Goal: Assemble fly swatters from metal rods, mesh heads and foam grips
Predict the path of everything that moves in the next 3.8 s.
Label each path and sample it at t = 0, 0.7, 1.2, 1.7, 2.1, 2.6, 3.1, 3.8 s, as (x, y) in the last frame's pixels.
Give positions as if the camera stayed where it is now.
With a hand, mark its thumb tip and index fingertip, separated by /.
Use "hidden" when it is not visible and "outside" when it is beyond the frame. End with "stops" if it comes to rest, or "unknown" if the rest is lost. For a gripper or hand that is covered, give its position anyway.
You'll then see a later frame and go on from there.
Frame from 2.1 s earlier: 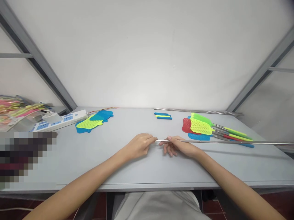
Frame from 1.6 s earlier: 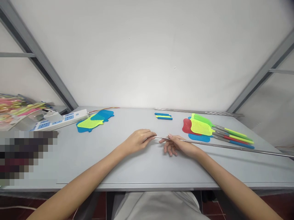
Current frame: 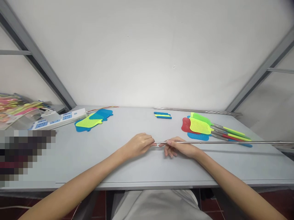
long telescopic metal rod: (219, 142) (219, 141) (220, 142) (220, 139) (219, 139) (221, 136) (220, 143) (218, 141)
left hand: (154, 144)/(151, 147) (156, 144)/(155, 147) (156, 139)/(155, 141) (156, 139)/(157, 141) (156, 139)/(156, 144) (159, 147)/(158, 155) (159, 143)/(158, 150) (159, 145)/(155, 152)
right hand: (167, 141)/(159, 148) (167, 141)/(158, 147) (167, 137)/(159, 142) (169, 135)/(161, 140) (167, 135)/(160, 142) (166, 143)/(164, 155) (165, 140)/(162, 154) (166, 140)/(167, 154)

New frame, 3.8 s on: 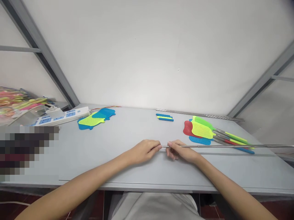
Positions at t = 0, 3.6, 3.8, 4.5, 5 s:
long telescopic metal rod: (221, 146) (204, 135) (203, 135) (215, 159) (216, 162)
left hand: (161, 147)/(157, 154) (152, 136)/(152, 140) (152, 135)/(151, 140) (156, 149)/(152, 152) (156, 148)/(152, 151)

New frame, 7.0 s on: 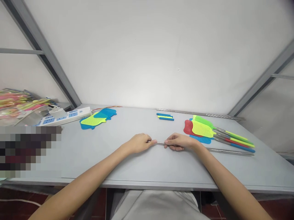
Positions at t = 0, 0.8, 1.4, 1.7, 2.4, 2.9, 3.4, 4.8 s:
long telescopic metal rod: (200, 148) (201, 149) (202, 149) (205, 151) stops
left hand: (157, 141)/(148, 148) (158, 141)/(148, 148) (157, 141)/(149, 149) (158, 145)/(151, 151) (162, 147)/(154, 152) (161, 145)/(152, 149) stops
right hand: (166, 142)/(166, 149) (166, 143)/(167, 150) (165, 143)/(170, 150) (166, 146)/(171, 153) (165, 147)/(169, 153) (164, 144)/(167, 152) stops

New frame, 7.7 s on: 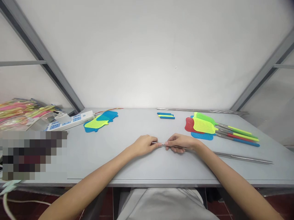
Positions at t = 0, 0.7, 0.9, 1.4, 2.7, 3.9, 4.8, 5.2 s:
long telescopic metal rod: (211, 152) (211, 152) (211, 153) (211, 155) (207, 149) (204, 143) (209, 129) (211, 128)
left hand: (162, 144)/(153, 149) (164, 146)/(158, 150) (163, 146)/(157, 150) (160, 142)/(150, 144) (164, 142)/(154, 149) (159, 137)/(147, 143) (157, 134)/(147, 140) (157, 134)/(147, 140)
right hand: (166, 144)/(167, 151) (165, 146)/(165, 153) (165, 145)/(165, 152) (165, 142)/(165, 150) (166, 143)/(169, 150) (173, 123)/(170, 128) (168, 128)/(165, 137) (168, 129)/(164, 140)

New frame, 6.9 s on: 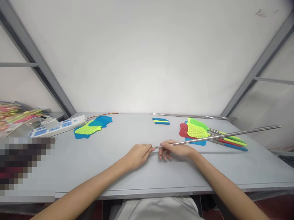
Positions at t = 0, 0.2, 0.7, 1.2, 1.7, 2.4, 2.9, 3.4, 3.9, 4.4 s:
long telescopic metal rod: (212, 137) (210, 136) (209, 135) (205, 130) (208, 134) (211, 132) (208, 139) (201, 139) (197, 141) (211, 149)
left hand: (153, 148)/(149, 156) (155, 148)/(150, 157) (153, 141)/(150, 148) (150, 138)/(149, 146) (154, 148)/(150, 156) (157, 148)/(156, 158) (154, 142)/(152, 148) (149, 136)/(150, 138) (148, 135)/(148, 137) (145, 143)/(145, 147)
right hand: (162, 143)/(161, 157) (161, 142)/(160, 156) (162, 137)/(161, 145) (167, 130)/(165, 140) (163, 139)/(160, 157) (158, 142)/(158, 161) (160, 137)/(164, 146) (166, 131)/(169, 141) (165, 132)/(165, 143) (161, 139)/(161, 153)

